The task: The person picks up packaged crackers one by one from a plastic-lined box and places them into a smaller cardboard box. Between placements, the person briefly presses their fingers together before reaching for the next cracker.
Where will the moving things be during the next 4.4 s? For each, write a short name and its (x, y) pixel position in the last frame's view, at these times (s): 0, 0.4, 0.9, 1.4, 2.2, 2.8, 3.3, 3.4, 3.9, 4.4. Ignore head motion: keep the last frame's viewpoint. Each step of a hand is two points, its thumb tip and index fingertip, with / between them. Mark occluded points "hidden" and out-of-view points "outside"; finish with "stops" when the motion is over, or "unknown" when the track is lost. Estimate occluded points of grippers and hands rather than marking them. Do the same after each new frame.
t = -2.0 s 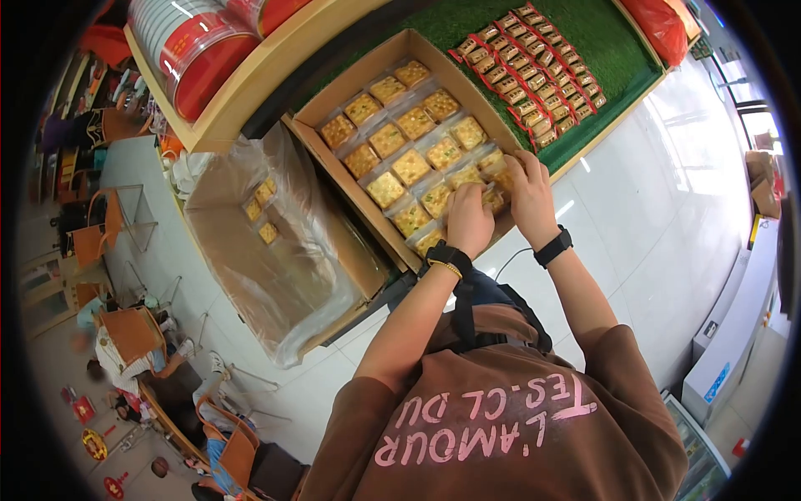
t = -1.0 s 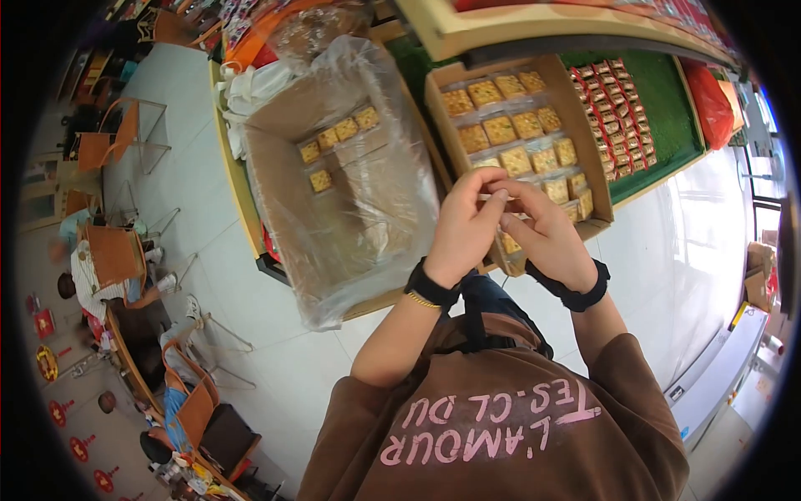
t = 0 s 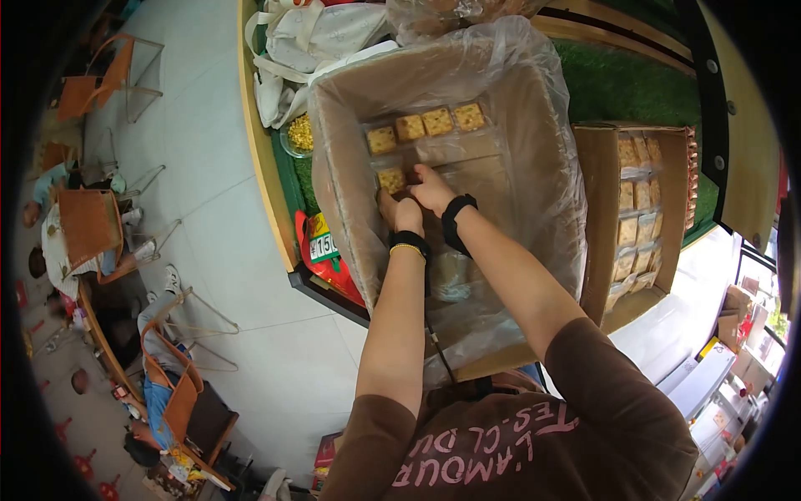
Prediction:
wrapped square yellow cracker: (392, 180) (410, 183) (574, 243) (638, 270) (626, 264) (617, 259) stops
wrapped square yellow cracker: (469, 116) (469, 116) (469, 116) (469, 116) (469, 116) (469, 116) (471, 115) (471, 115) (468, 140) (613, 244)
left hand: (405, 202)/(385, 188) (405, 201)/(405, 193) (567, 254)/(564, 236) (646, 309)/(639, 280) (632, 317)/(630, 295) (449, 149)/(445, 130) (469, 135)/(460, 124) (469, 134)/(457, 123) (460, 151)/(462, 149) (614, 281)/(613, 262)
right hand: (410, 188)/(412, 167) (417, 190)/(417, 183) (604, 270)/(605, 245) (646, 279)/(644, 263) (646, 316)/(644, 297) (465, 207)/(444, 186) (477, 131)/(485, 111) (476, 129)/(483, 108) (481, 152)/(488, 136) (635, 279)/(640, 250)

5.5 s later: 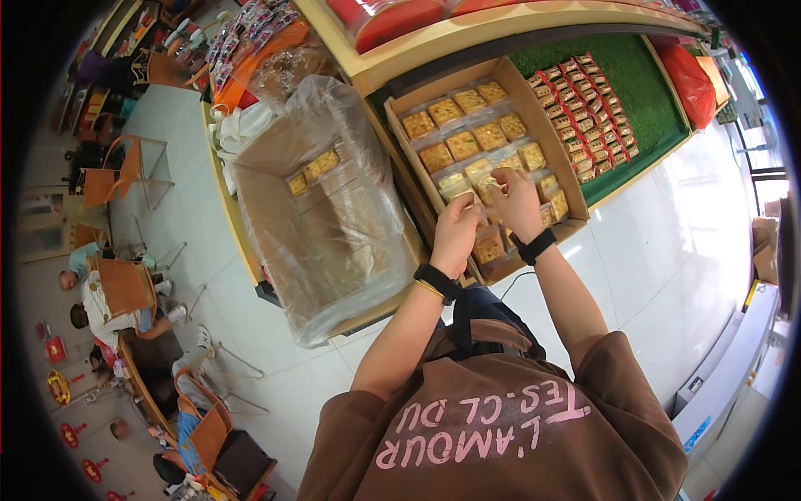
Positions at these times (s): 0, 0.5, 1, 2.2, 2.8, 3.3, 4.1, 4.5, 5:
wrapped square yellow cracker: (327, 162) (327, 162) (326, 160) (303, 185) (512, 169) stops
left hand: (476, 208)/(475, 199) (289, 193)/(296, 180) (315, 170)/(310, 165) (296, 195)/(301, 191) (513, 182)/(514, 174) (523, 186)/(521, 178) (301, 189)/(311, 171) (247, 164)/(253, 158) (313, 184)/(303, 180)
right hand: (494, 188)/(497, 176) (297, 191)/(295, 174) (314, 170)/(321, 159) (315, 189)/(314, 177) (534, 181)/(533, 171) (542, 173)/(540, 166) (311, 194)/(302, 177) (261, 168)/(260, 161) (318, 176)/(322, 166)

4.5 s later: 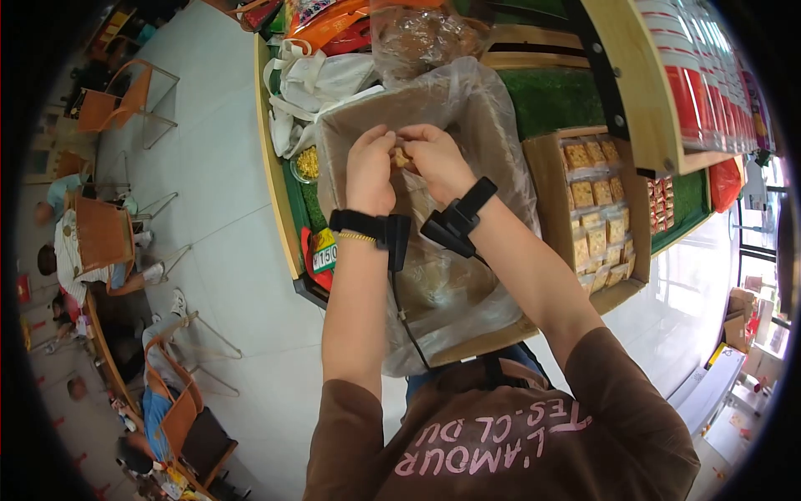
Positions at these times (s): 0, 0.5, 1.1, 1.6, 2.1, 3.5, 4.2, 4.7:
wrapped square yellow cracker: (400, 158) (397, 157) (415, 187) (432, 181) (616, 221) hidden hidden hidden
left hand: (389, 135)/(389, 128) (404, 175)/(385, 165) (414, 190)/(412, 193) (439, 197)/(434, 198) (624, 246)/(619, 238) (660, 302)/(664, 271) (380, 158)/(384, 148) (385, 183)/(365, 171)
right hand: (405, 147)/(398, 135) (413, 167)/(414, 156) (424, 188)/(427, 189) (463, 191)/(468, 181) (638, 237)/(637, 227) (674, 307)/(670, 273) (375, 154)/(372, 149) (399, 170)/(398, 162)

